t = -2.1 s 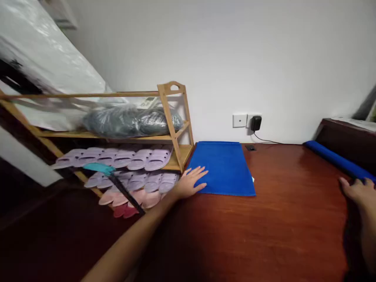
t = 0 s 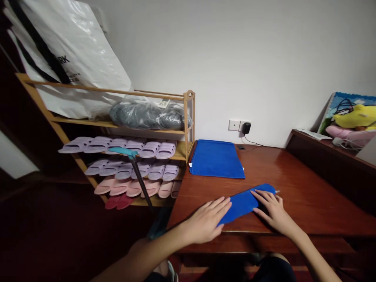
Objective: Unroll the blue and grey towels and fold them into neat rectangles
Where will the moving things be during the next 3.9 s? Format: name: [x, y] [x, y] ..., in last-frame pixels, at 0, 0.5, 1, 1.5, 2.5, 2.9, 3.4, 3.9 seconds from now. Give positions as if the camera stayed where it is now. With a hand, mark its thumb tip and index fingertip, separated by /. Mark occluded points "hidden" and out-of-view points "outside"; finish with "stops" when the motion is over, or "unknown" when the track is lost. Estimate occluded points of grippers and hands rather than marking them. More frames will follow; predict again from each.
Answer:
blue towel with white tag: [244, 204] [234, 207] [224, 201] [219, 201] [236, 204] [243, 205] [243, 205] [234, 212]
left hand: [221, 226]/[233, 205] [203, 207]/[217, 198] [206, 169]/[217, 164] [194, 193]/[206, 181] [242, 213]/[238, 190] [241, 217]/[240, 195] [242, 212]/[248, 205] [213, 212]/[221, 213]
right hand: [257, 209]/[252, 192] [262, 220]/[253, 203] [234, 236]/[234, 211] [232, 244]/[224, 223] [245, 228]/[240, 217] [265, 223]/[265, 218] [247, 204]/[241, 188] [249, 212]/[244, 195]

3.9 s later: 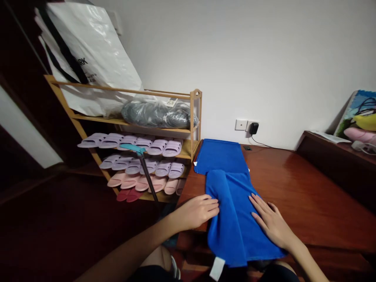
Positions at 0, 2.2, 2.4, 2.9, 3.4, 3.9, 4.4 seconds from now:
blue towel with white tag: [238, 215] [251, 216] [251, 216] [253, 215] [250, 205] [246, 198] [249, 200]
left hand: [215, 213]/[224, 214] [190, 177]/[190, 174] [189, 179]/[190, 177] [190, 174]/[188, 174] [194, 160]/[192, 160] [194, 155]/[193, 156] [199, 168]/[198, 160]

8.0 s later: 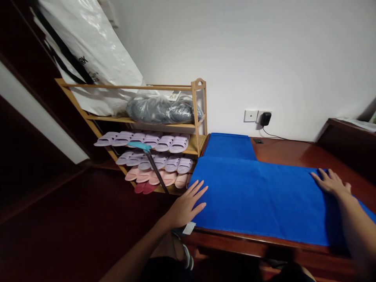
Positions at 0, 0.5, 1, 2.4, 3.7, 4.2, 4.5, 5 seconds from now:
blue towel with white tag: [266, 198] [271, 199] [271, 199] [272, 197] [271, 175] [266, 177] [252, 192] [242, 203]
left hand: [205, 204]/[210, 187] [205, 204]/[210, 187] [205, 202]/[209, 185] [272, 150]/[269, 151] [203, 111]/[204, 108] [176, 106]/[174, 107] unknown

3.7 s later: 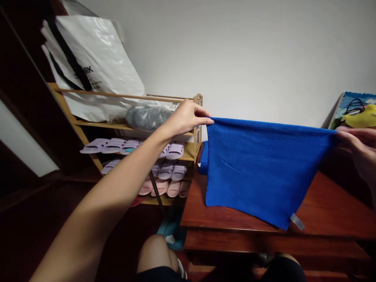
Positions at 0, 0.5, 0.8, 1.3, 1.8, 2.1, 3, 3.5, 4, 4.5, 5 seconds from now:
blue towel with white tag: [261, 168] [260, 163] [250, 180] [240, 196] [231, 201] [229, 192] [227, 191] [227, 196] [229, 194] [231, 192] [231, 191]
left hand: [213, 123]/[213, 121] [202, 120]/[199, 120] unknown

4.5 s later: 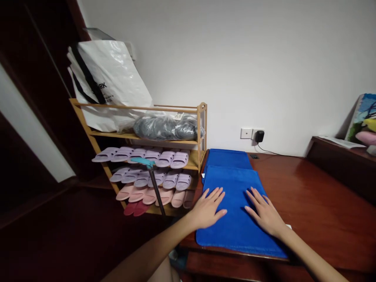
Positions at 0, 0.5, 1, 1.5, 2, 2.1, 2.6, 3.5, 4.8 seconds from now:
blue towel with white tag: [238, 208] [237, 207] [239, 215] [240, 223] [242, 224] [241, 229] [241, 225] [242, 227] [255, 189]
folded blue towel: [229, 158] [229, 158] [229, 158] [231, 166] [233, 169] [232, 173] [232, 171] [233, 176] hidden
left hand: [226, 215]/[227, 196] [221, 234]/[225, 208] [220, 249]/[225, 219] [223, 210]/[223, 188] [220, 206]/[219, 189] [222, 206]/[220, 189] [222, 196]/[220, 184] [212, 191]/[206, 190] [199, 135]/[191, 134]
right hand: [248, 212]/[247, 194] [259, 235]/[255, 210] [263, 253]/[258, 222] [252, 211]/[251, 191] [249, 210]/[248, 192] [250, 207]/[248, 192] [249, 200]/[249, 187] [265, 200]/[271, 199] [332, 146]/[326, 145]

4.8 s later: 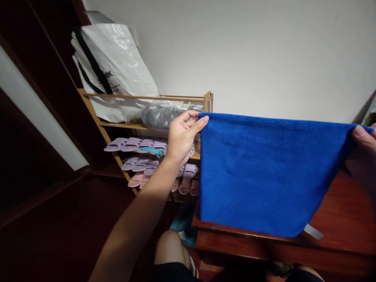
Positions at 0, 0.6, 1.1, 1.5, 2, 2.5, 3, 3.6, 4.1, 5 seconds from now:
blue towel with white tag: [267, 172] [246, 173] [241, 184] [240, 186] [237, 188] [239, 194] [239, 195] [240, 192] [238, 192] [245, 198]
left hand: [213, 118]/[203, 118] [218, 128]/[212, 129] [217, 139]/[216, 140] [220, 147]/[217, 146] [230, 156]/[226, 152] [231, 158]/[227, 153] [227, 156]/[223, 154] [237, 156]/[236, 154] [225, 153]/[222, 151] [233, 196]/[235, 181]
right hand: [351, 130]/[343, 130] [280, 132]/[280, 137] [262, 144]/[267, 150] [257, 148]/[260, 151] [243, 158]/[247, 154] [244, 160]/[248, 155] [247, 159]/[251, 157] [237, 158]/[240, 155] [247, 156]/[251, 155] [249, 187]/[249, 175]

